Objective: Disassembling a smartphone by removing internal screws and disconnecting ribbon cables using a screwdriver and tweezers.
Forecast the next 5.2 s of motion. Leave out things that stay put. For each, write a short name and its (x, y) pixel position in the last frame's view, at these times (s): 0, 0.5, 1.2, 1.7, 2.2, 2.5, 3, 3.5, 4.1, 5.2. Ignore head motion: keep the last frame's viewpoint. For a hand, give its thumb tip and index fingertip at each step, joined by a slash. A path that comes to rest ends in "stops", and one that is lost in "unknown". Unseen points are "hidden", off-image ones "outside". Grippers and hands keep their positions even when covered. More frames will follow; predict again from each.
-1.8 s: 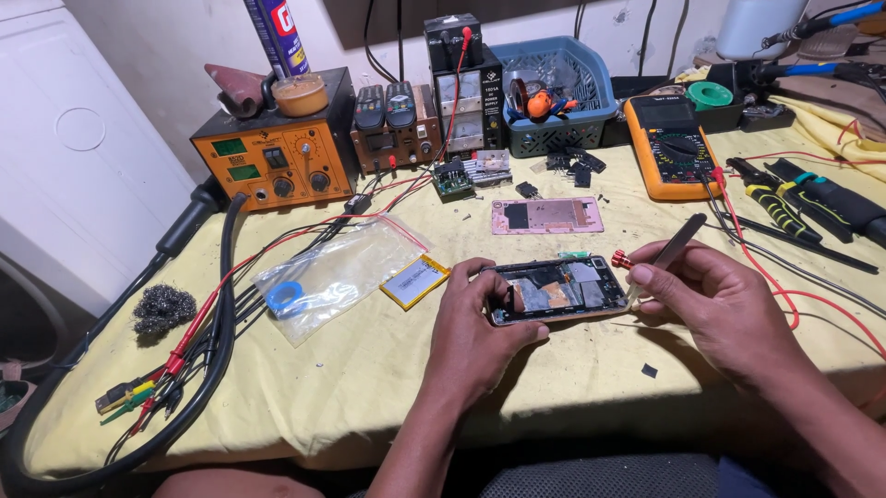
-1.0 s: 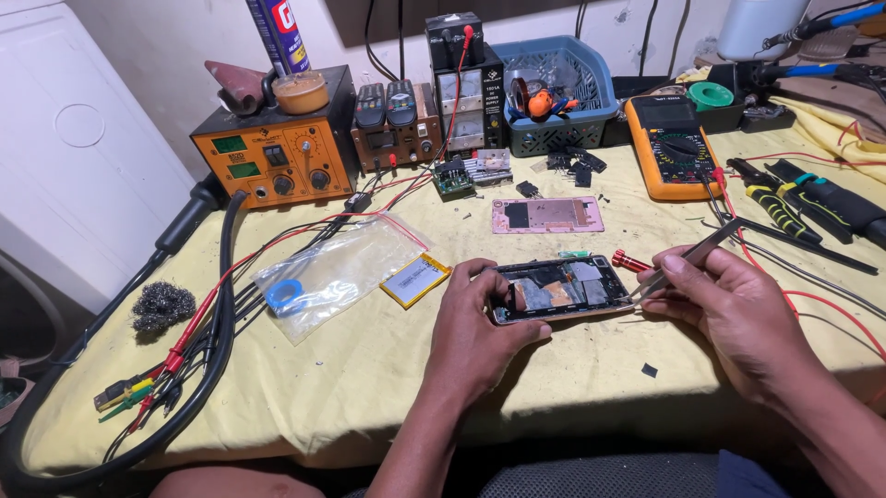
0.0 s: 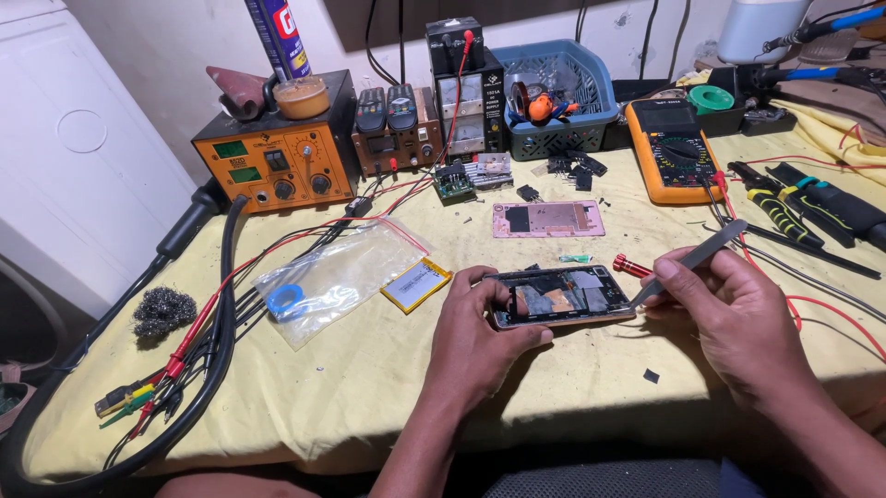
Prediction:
curved metal tweezers: (685, 264) (656, 272) (666, 274) (653, 282) (658, 290) (662, 289) (669, 288) (647, 300) (647, 311) (713, 304)
left hand: (547, 336)/(516, 320) (549, 336)/(514, 320) (556, 338)/(520, 323) (555, 339)/(519, 324) (558, 335)/(518, 322) (560, 333)/(521, 321) (552, 335)/(526, 319) (561, 336)/(531, 313) (560, 325)/(532, 311) (548, 327)/(524, 326)
right hand: (664, 266)/(661, 264) (629, 277)/(625, 276) (640, 274)/(637, 271) (616, 290)/(618, 282) (623, 293)/(628, 288) (630, 287)/(636, 286) (637, 281)/(640, 281) (612, 297)/(611, 298) (607, 304)/(613, 308) (695, 249)/(681, 292)

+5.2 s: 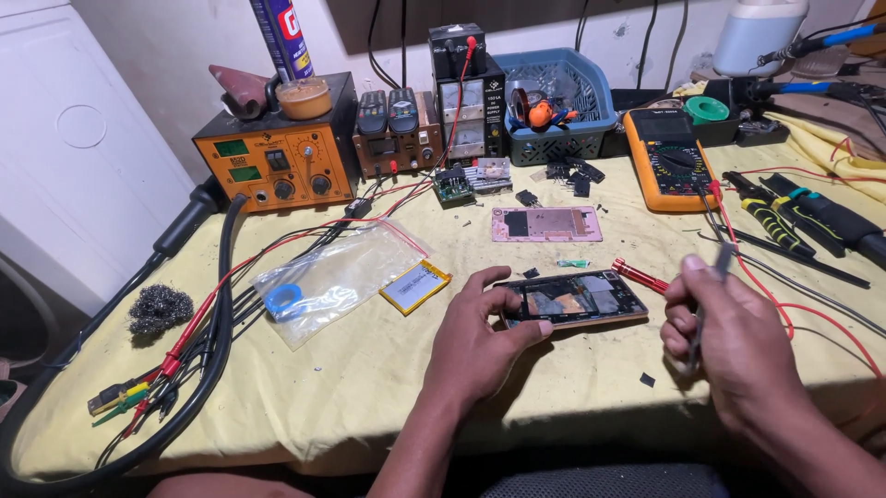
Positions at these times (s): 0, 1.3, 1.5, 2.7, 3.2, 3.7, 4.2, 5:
opened smartphone body: (572, 300) (587, 307) (589, 307) (583, 302) (570, 306) (528, 310) stops
curved metal tweezers: (707, 307) (702, 308) (707, 308) (705, 315) (685, 313) (692, 309) (661, 285) (676, 291)
black plastic inner phone frame: (574, 315) (592, 317) (593, 316) (593, 303) (573, 296) (524, 306) (536, 307) (538, 306)
left hand: (546, 329)/(521, 327) (559, 301)/(545, 331) (576, 307)/(537, 332) (607, 315)/(602, 301) (600, 301)/(600, 307) (553, 311)/(536, 309) (560, 333)/(564, 330) (565, 321)/(568, 326)
right hand: (690, 254)/(676, 296) (656, 296)/(644, 287) (664, 291)/(654, 284) (667, 288)/(656, 283) (639, 297)/(644, 309) (698, 242)/(672, 282) (655, 285)/(652, 273) (688, 278)/(667, 280)

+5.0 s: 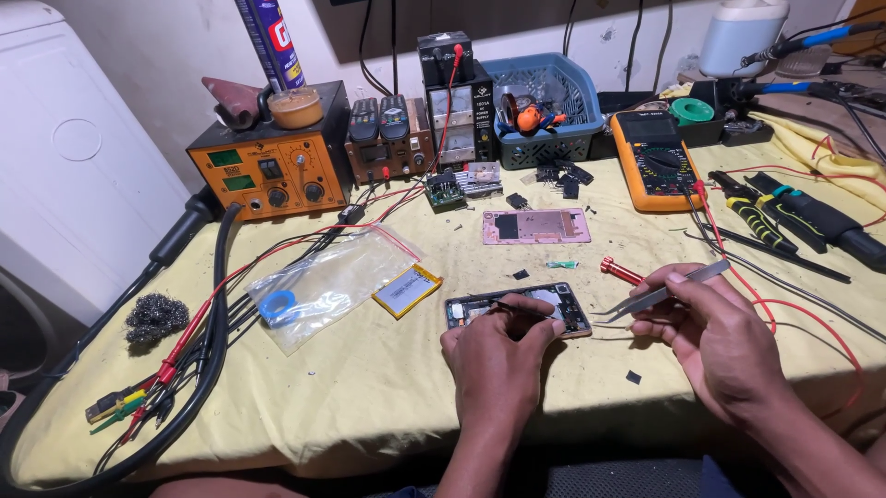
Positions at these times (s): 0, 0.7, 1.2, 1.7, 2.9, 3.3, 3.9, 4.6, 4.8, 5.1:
curved metal tweezers: (663, 292) (621, 270) (646, 291) (647, 295) (636, 285) (638, 283) (616, 260) (614, 258) (624, 267) (628, 273)
right hand: (674, 279)/(654, 282) (612, 260)/(604, 276) (657, 271)/(637, 280) (660, 277)/(641, 282) (646, 269)/(628, 271) (650, 265)/(630, 271) (614, 246)/(600, 256) (611, 239)/(598, 251) (633, 247)/(617, 259) (639, 258)/(612, 268)

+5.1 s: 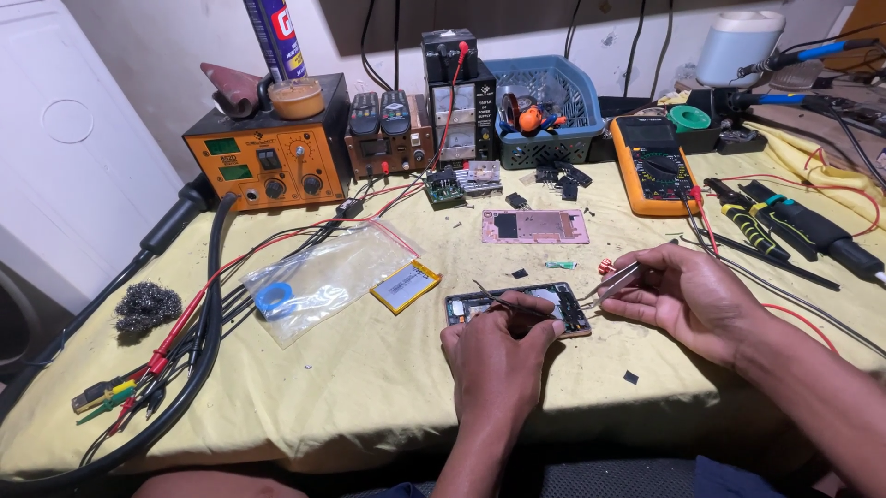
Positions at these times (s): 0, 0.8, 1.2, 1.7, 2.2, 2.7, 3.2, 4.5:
curved metal tweezers: (626, 274) (679, 301) (637, 319) (644, 320) (649, 319) (659, 308) (688, 314) (691, 323)
black plastic inner phone frame: (525, 308) (515, 309) (512, 307) (516, 305) (530, 305) (538, 288) (580, 245) (583, 253)
left hand: (552, 324)/(558, 328) (544, 308)/(545, 300) (538, 314)/(532, 301) (540, 312)/(529, 300) (538, 314)/(534, 303) (536, 313)/(522, 282) (538, 310)/(527, 295) (508, 306)/(502, 290)
right hand: (638, 260)/(610, 268) (680, 263)/(655, 265) (574, 287)/(572, 293) (581, 291)/(588, 284) (588, 296)/(582, 279) (590, 288)/(593, 273) (635, 270)/(639, 262) (645, 278)/(651, 275)

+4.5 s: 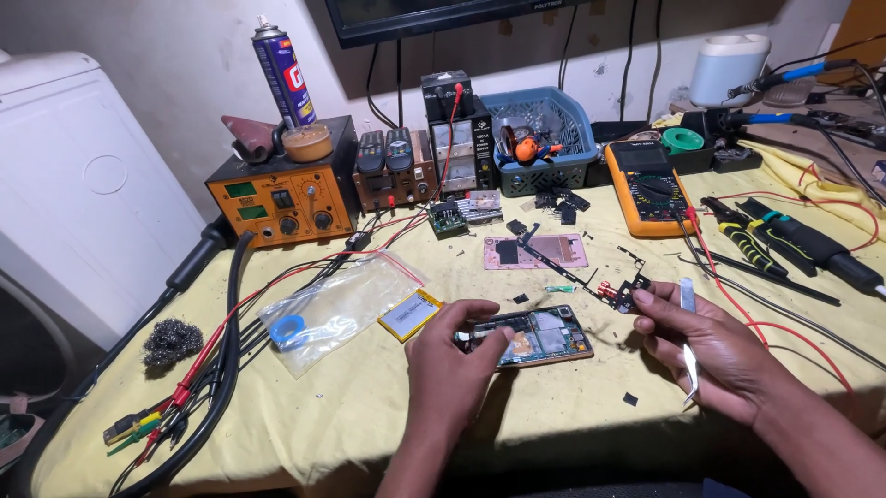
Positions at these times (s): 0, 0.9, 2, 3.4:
curved metal tweezers: (688, 342) (678, 274) (632, 240) hidden
black plastic inner phone frame: (576, 278) (565, 228) (531, 251) (525, 250)
left hand: (506, 331)/(501, 315) (515, 369)/(478, 315) (514, 367)/(482, 322) (514, 369)/(483, 324)
right hand: (640, 299)/(646, 296) (626, 240)/(629, 234) (590, 221)/(598, 233) (610, 322)/(591, 300)

